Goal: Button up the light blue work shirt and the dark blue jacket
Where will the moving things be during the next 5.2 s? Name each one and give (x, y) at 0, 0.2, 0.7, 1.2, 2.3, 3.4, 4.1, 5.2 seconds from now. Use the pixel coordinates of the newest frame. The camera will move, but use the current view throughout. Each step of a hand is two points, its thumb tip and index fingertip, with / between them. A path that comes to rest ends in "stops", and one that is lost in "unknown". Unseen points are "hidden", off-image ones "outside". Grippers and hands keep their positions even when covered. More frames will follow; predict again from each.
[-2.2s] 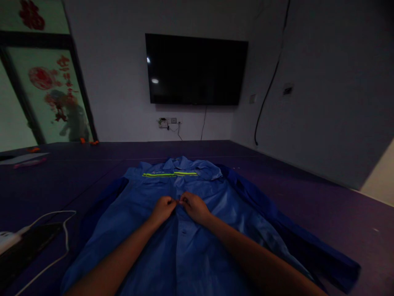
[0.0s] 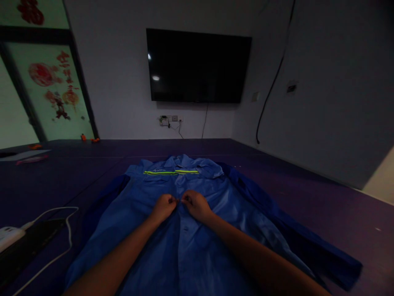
light blue work shirt: (184, 217) (184, 217) (184, 217) (184, 217) (183, 217) (184, 217) (183, 219) (185, 225)
left hand: (178, 200)/(176, 207) (178, 200)/(176, 207) (177, 200)/(177, 206) (179, 200)/(178, 207) (182, 206)/(179, 207) (180, 205)/(178, 209) (182, 199)/(177, 212) (189, 246)/(188, 235)
right hand: (183, 202)/(182, 202) (182, 201)/(182, 202) (182, 201)/(182, 202) (183, 200)/(184, 202) (182, 200)/(183, 202) (182, 199)/(183, 202) (181, 201)/(187, 212) (185, 234)/(197, 244)

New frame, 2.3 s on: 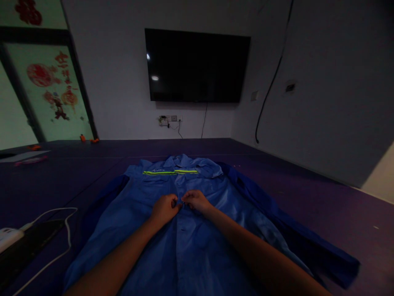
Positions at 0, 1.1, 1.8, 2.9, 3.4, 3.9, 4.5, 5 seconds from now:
light blue work shirt: (183, 217) (183, 217) (182, 219) (184, 225) stops
left hand: (181, 206)/(178, 207) (180, 205)/(177, 209) (181, 199)/(177, 212) (189, 246)/(187, 235) (184, 247)/(185, 238) (183, 229)/(182, 228) (183, 233)/(181, 233) (180, 241)/(180, 240)
right hand: (181, 200)/(183, 202) (181, 199)/(183, 202) (180, 201)/(186, 212) (184, 234)/(197, 243) (193, 229)/(196, 230) (189, 229)/(192, 230) (189, 229)/(191, 230) (188, 231)/(191, 233)

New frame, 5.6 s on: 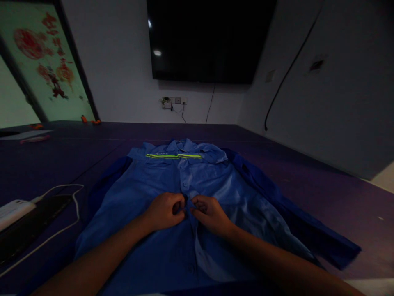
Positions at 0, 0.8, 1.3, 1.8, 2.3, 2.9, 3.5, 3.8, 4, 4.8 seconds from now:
right hand: (191, 210)/(193, 211) (195, 203)/(190, 211) (193, 208)/(190, 212) (192, 205)/(190, 211) (192, 211)/(190, 211) (190, 211)/(188, 212) stops

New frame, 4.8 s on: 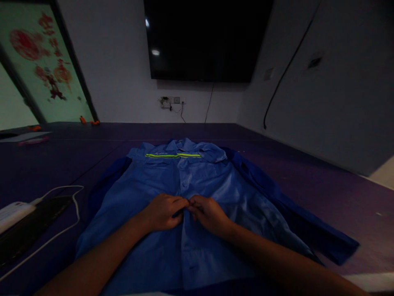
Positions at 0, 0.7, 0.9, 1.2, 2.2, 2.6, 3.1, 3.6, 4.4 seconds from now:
left hand: (180, 214)/(186, 212) (178, 213)/(182, 212) (178, 214)/(181, 213) (177, 214)/(180, 213) (178, 213)/(179, 212) (176, 211)/(179, 210) (177, 211)/(179, 210) (178, 211)/(179, 210) (178, 209)/(181, 205)

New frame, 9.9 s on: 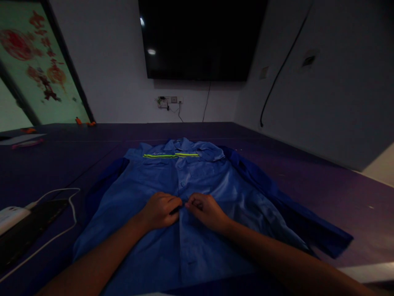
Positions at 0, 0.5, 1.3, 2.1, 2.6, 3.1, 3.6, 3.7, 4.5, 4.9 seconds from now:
left hand: (176, 210)/(178, 211) (177, 210)/(183, 208) (180, 210)/(185, 210) (181, 222)/(189, 221) (189, 248)/(196, 227) (195, 233)/(190, 217) (199, 237)/(187, 217) (199, 243)/(188, 219) (189, 227)/(187, 218) (187, 218)/(182, 218)
right hand: (186, 206)/(189, 209) (188, 206)/(182, 204) (188, 205)/(183, 209) (190, 207)/(187, 210) (197, 188)/(195, 190) (192, 209)/(202, 209) (197, 208)/(199, 212) (198, 198)/(200, 204) (191, 197)/(195, 206) (189, 200)/(193, 207)

